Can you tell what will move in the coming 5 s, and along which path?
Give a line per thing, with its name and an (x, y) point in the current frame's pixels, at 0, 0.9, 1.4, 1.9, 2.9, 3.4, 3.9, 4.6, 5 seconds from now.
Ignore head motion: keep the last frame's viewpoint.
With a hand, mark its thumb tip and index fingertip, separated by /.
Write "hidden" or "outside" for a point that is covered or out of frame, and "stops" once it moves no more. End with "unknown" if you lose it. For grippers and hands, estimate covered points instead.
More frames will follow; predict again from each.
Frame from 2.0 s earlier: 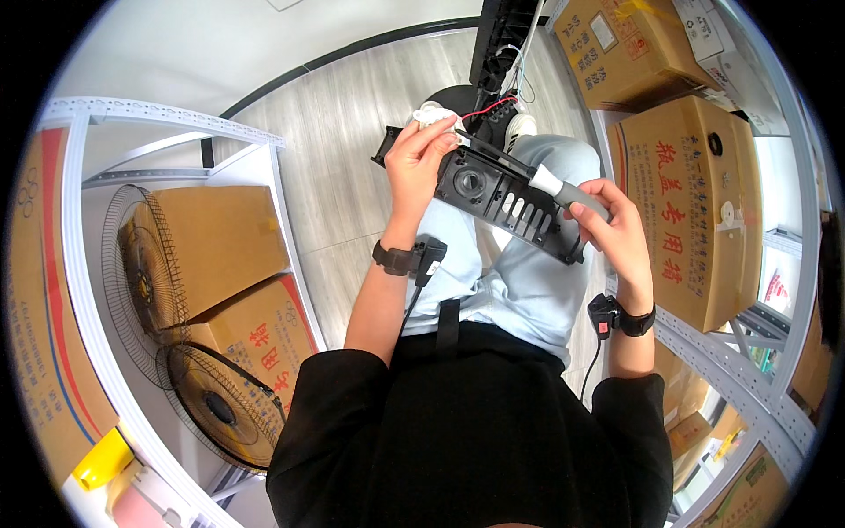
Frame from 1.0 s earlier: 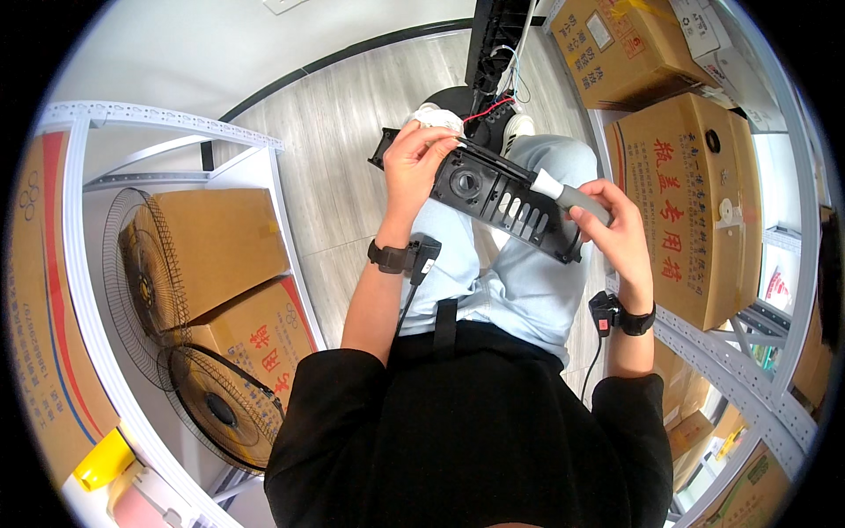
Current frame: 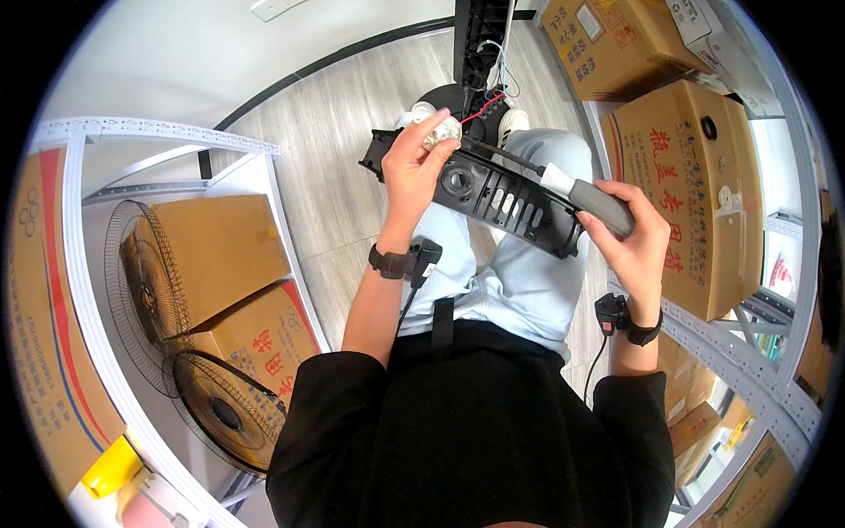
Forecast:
left hand: (455, 143)/(441, 112) (456, 139)/(438, 110) (457, 136)/(438, 111) (457, 136)/(453, 113) (459, 142)/(463, 129) stops

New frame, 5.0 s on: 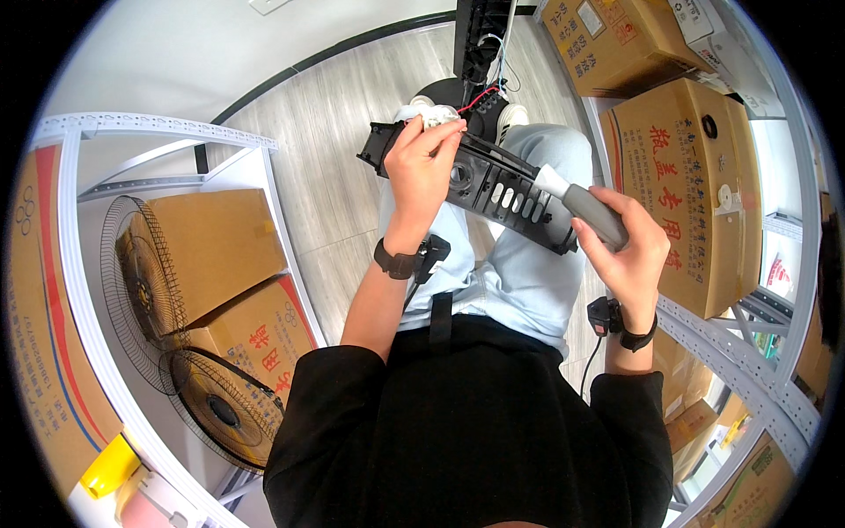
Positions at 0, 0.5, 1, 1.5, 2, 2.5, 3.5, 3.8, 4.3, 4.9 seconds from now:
screwdriver with gray and white handle: (552, 182) (551, 183) (544, 181) (554, 183) (564, 183) (568, 183) (567, 185) stops
right hand: (580, 220)/(596, 193) (577, 223)/(595, 193) (575, 225)/(589, 194) (584, 224)/(597, 196) (593, 222)/(611, 195) (597, 219)/(611, 191) (595, 222)/(611, 193) (596, 222)/(611, 196) stops

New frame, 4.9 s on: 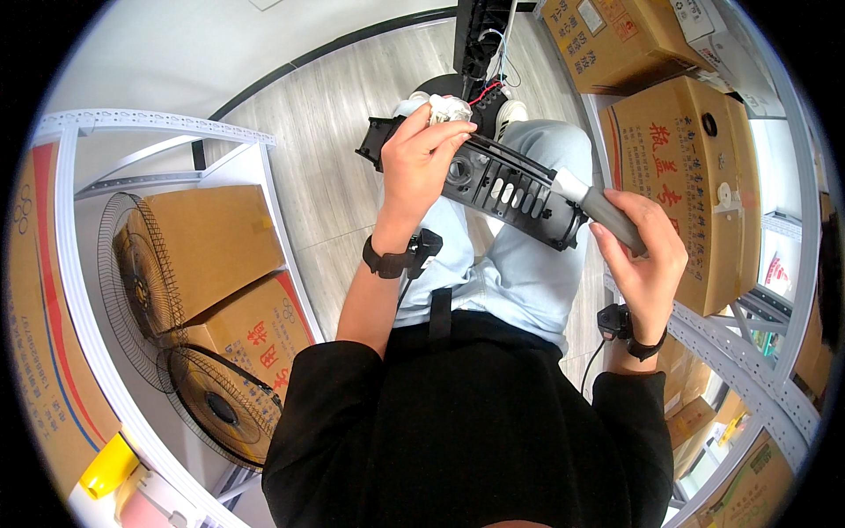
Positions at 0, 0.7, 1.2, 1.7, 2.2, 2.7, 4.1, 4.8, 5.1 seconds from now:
screwdriver with gray and white handle: (570, 186) (569, 186) (570, 188) (568, 183) (566, 177) (564, 177) (551, 177) (552, 176) (569, 143)
left hand: (463, 136)/(467, 121) (463, 135)/(469, 121) (460, 135)/(467, 123) (458, 134)/(466, 121) (467, 130)/(436, 92) (470, 133)/(448, 99) (462, 121)/(445, 98) (461, 119)/(448, 98) (467, 119)/(454, 99)

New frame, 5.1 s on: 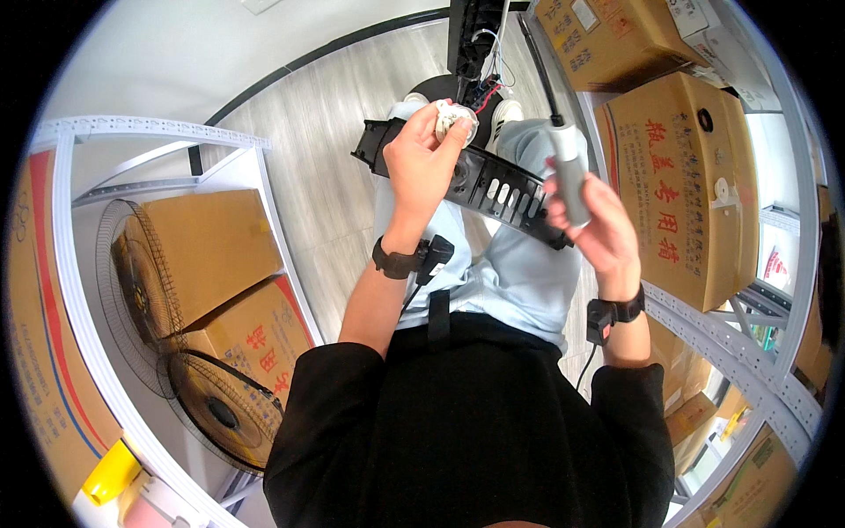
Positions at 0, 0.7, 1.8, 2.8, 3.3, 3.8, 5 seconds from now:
screwdriver with gray and white handle: (564, 143) (535, 144) (543, 145) (533, 134) (536, 156) (536, 182) (546, 176)
white timer switch with red wires: (454, 120) (481, 140) (470, 134) (464, 132) (443, 123) (435, 121) (443, 124)
left hand: (462, 120)/(449, 101) (494, 149)/(480, 118) (483, 146)/(462, 115) (478, 143)/(449, 118) (457, 123)/(428, 111) (453, 123)/(420, 113) (461, 126)/(433, 116)
right hand: (589, 187)/(552, 160) (496, 150)/(505, 138) (502, 144)/(511, 136) (489, 133)/(493, 141) (532, 190)/(538, 151) (549, 212)/(555, 182) (562, 205)/(565, 178)

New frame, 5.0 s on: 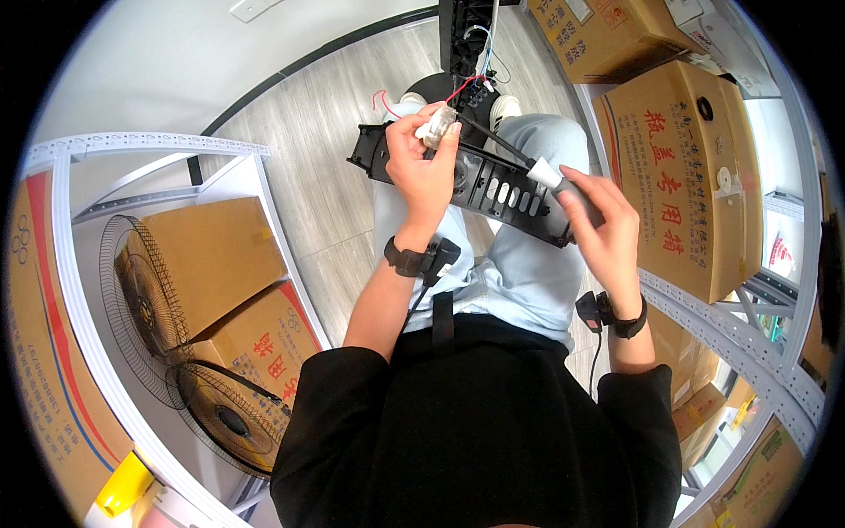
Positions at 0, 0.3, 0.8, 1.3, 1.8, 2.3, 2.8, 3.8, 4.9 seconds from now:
white timer switch with red wires: (438, 125) (438, 125) (437, 123) (434, 124) (428, 127) (427, 129) (427, 130) (428, 130) (388, 119)
right hand: (563, 203)/(565, 175) (560, 204)/(564, 183) (560, 196)/(559, 181) (566, 193)/(562, 177) (568, 185)/(565, 175) (563, 191)/(558, 182) (562, 194)/(558, 185) (557, 195)/(548, 183) (558, 199)/(557, 180)

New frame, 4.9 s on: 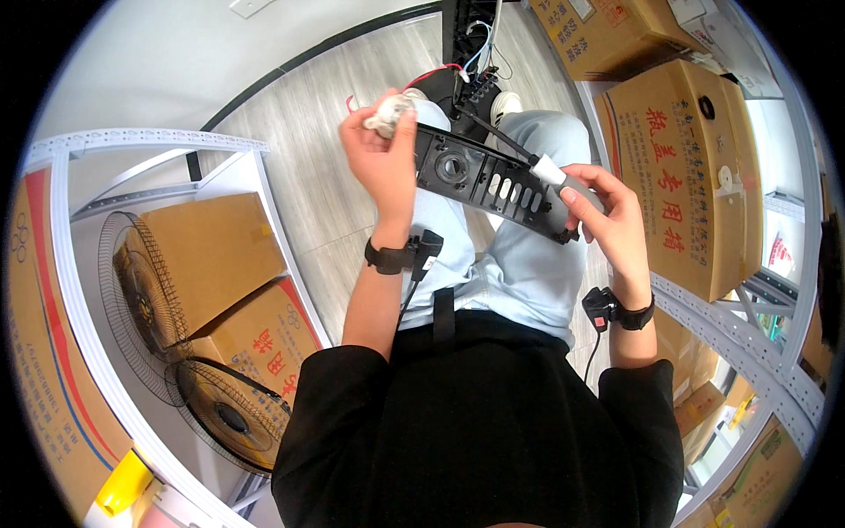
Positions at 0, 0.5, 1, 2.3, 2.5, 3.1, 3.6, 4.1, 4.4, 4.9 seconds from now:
screwdriver with gray and white handle: (548, 170) (483, 181) (508, 181) (546, 176) (545, 177) (550, 179) (546, 181) (555, 184) (552, 189) (559, 184)
white timer switch with red wires: (391, 114) (381, 118) (379, 112) (423, 103) (424, 104) (427, 105) (439, 111) (431, 102) stops
left hand: (413, 115)/(379, 108) (380, 112)/(349, 99) (388, 116)/(393, 105) (441, 127)/(442, 118) (440, 126)/(443, 118) (441, 129)/(445, 121) stops
right hand: (561, 195)/(560, 176) (506, 207)/(506, 180) (531, 203)/(530, 174) (563, 201)/(563, 176) (563, 203)/(562, 177) (567, 205)/(567, 177) (565, 207)/(565, 179) (576, 215)/(580, 183) (573, 219)/(576, 188) (580, 217)/(581, 186)

